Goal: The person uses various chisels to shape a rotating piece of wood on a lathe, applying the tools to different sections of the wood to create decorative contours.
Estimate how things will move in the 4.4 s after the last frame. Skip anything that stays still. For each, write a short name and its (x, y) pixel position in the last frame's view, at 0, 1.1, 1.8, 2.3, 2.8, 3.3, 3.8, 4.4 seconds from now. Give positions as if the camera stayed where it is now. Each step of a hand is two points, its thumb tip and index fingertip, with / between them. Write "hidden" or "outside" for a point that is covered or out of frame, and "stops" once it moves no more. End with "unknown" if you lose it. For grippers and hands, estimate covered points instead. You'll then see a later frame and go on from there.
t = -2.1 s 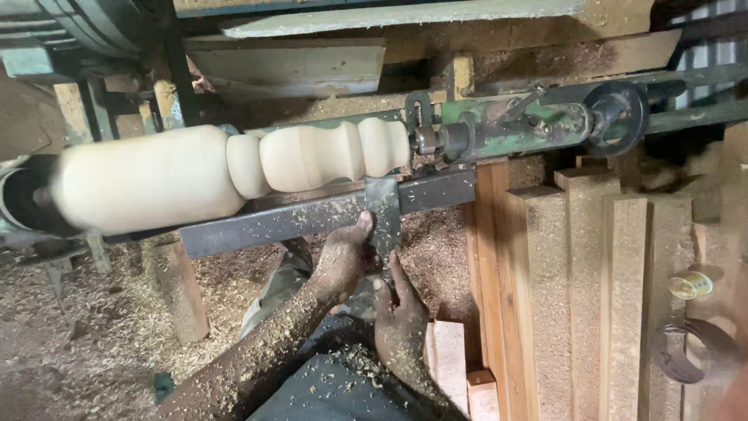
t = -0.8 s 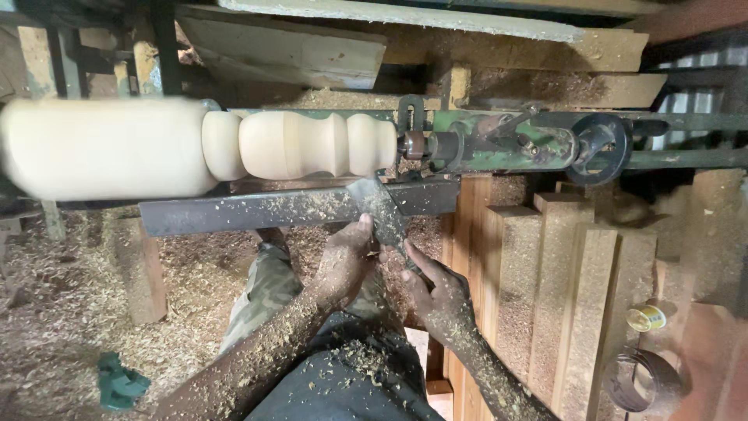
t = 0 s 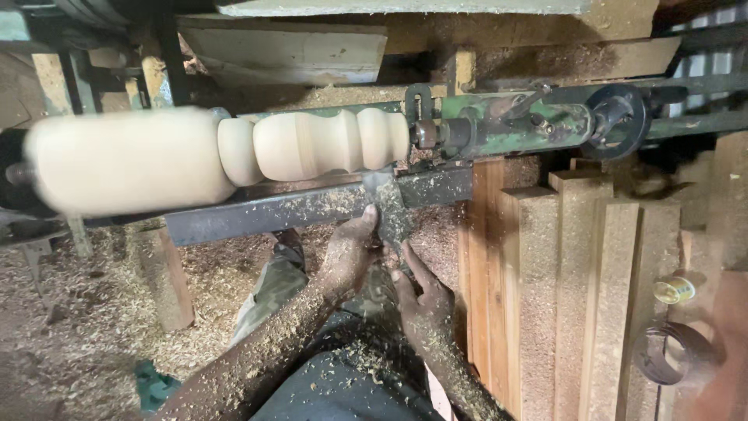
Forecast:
wide flat chisel with wooden handle: (390, 232) (380, 233) (336, 244) (339, 228) stops
left hand: (374, 211)/(382, 241) (366, 211)/(383, 232) (318, 232)/(341, 235) (331, 235)/(347, 229) (325, 227)/(342, 230) (330, 239)/(339, 237) (329, 242)/(338, 236) (321, 220)/(345, 214)
right hand: (398, 275)/(410, 243) (358, 288)/(385, 265) (345, 297)/(356, 261) (340, 283)/(346, 245) (344, 281)/(352, 246) (344, 289)/(355, 261) (378, 305)/(335, 269) (376, 315)/(334, 304)

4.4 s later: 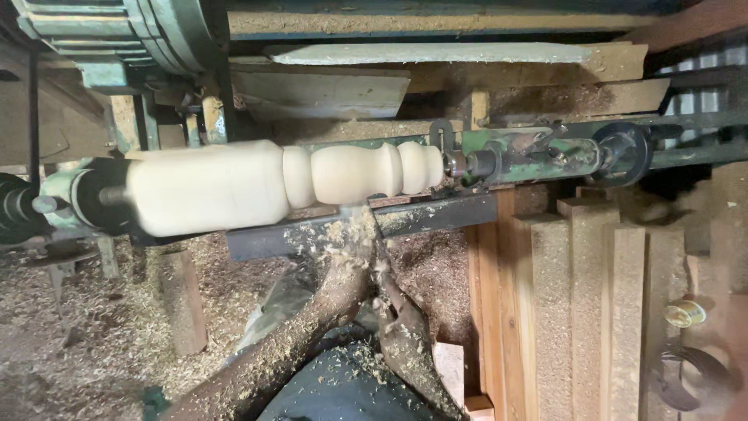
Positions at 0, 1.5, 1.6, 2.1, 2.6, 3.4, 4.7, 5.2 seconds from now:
wide flat chisel with wooden handle: (373, 251) (376, 252) (375, 253) (365, 254) (359, 252) (347, 262) outside outside
left hand: (360, 240)/(381, 235) (367, 258)/(378, 249) (368, 257)/(375, 246) (362, 253)/(371, 250) (352, 256)/(362, 264) (348, 247)/(352, 269) outside outside
right hand: (410, 332)/(371, 321) (385, 295)/(390, 263) (385, 297)/(390, 265) (374, 306)/(382, 276) (360, 308)/(370, 273) (333, 312)/(347, 289) outside outside

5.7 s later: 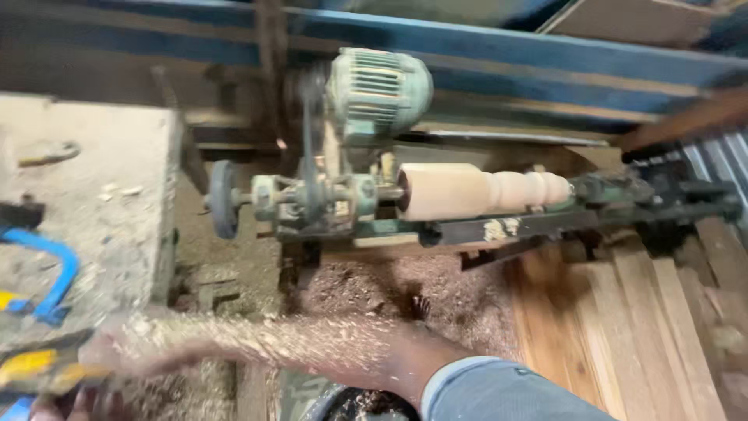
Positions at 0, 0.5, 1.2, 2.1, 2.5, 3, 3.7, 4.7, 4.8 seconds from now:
narrow chisel with yellow and black handle: (41, 365) (496, 294) (576, 247) (557, 243) (554, 245) (558, 244) (558, 256) (186, 339) (166, 341)
left hand: (83, 392)/(93, 377) (430, 275)/(443, 286) (541, 243)/(551, 257) (524, 241)/(539, 253) (523, 242)/(536, 253) (526, 240)/(541, 254) (523, 252)/(533, 262) outside outside
right hand: (92, 369)/(98, 355) (498, 323)/(479, 295) (574, 263)/(560, 250) (557, 260)/(544, 248) (554, 261)/(540, 251) (554, 262)/(544, 249) (556, 278)/(540, 265) (213, 343)/(206, 325) (188, 344)/(177, 323)

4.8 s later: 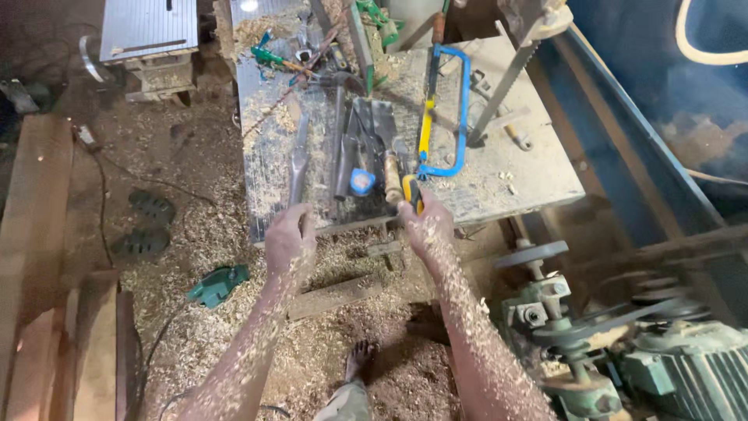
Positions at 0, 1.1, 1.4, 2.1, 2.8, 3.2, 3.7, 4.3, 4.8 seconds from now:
narrow chisel with yellow and black handle: (409, 185) hidden hidden hidden hidden hidden hidden (377, 122) (377, 122)
long dark flat steel chisel: (367, 134) hidden hidden outside outside outside outside (396, 236) (350, 118)
right hand: (405, 202)/(417, 190) (378, 231)/(378, 232) (444, 394)/(431, 379) outside outside outside outside (392, 295)/(405, 281) (339, 134)/(340, 124)

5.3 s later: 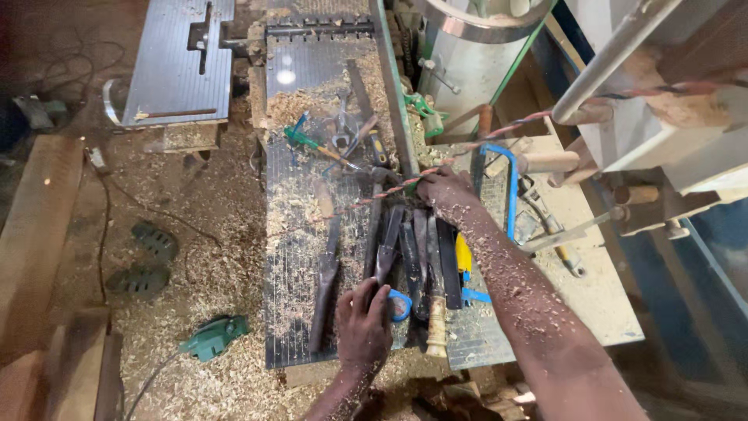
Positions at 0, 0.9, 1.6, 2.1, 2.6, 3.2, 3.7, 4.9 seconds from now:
strip of sandpaper: (428, 187) outside outside outside outside outside outside outside
left hand: (390, 307)/(384, 288) outside outside outside outside outside outside outside
right hand: (429, 195)/(424, 194) outside outside outside outside outside outside outside

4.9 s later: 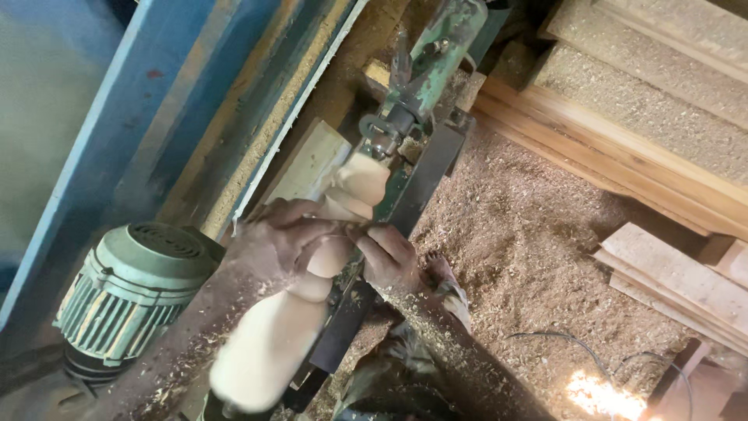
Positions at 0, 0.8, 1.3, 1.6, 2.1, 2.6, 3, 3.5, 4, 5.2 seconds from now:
strip of sandpaper: (321, 223) (355, 239) (346, 238) (358, 242) (344, 243) (343, 208) (290, 284) (359, 292) (397, 308) (355, 269)
left hand: (322, 240)/(325, 221) (345, 234)/(337, 234) (318, 231)/(307, 226) (342, 240)/(333, 240) (349, 244)/(329, 240) (354, 261)/(299, 226) (302, 282)/(316, 277) (361, 307)/(350, 304) (348, 278)/(360, 274) (338, 273)/(351, 255)
right hand: (355, 237)/(350, 228) (366, 255)/(362, 242) (371, 262)/(358, 250) (365, 257)/(362, 245) (375, 260)/(361, 249) (356, 275)/(353, 265) (358, 299)/(359, 288) (372, 286)/(365, 270) (384, 296)/(372, 275) (342, 251)/(337, 242)

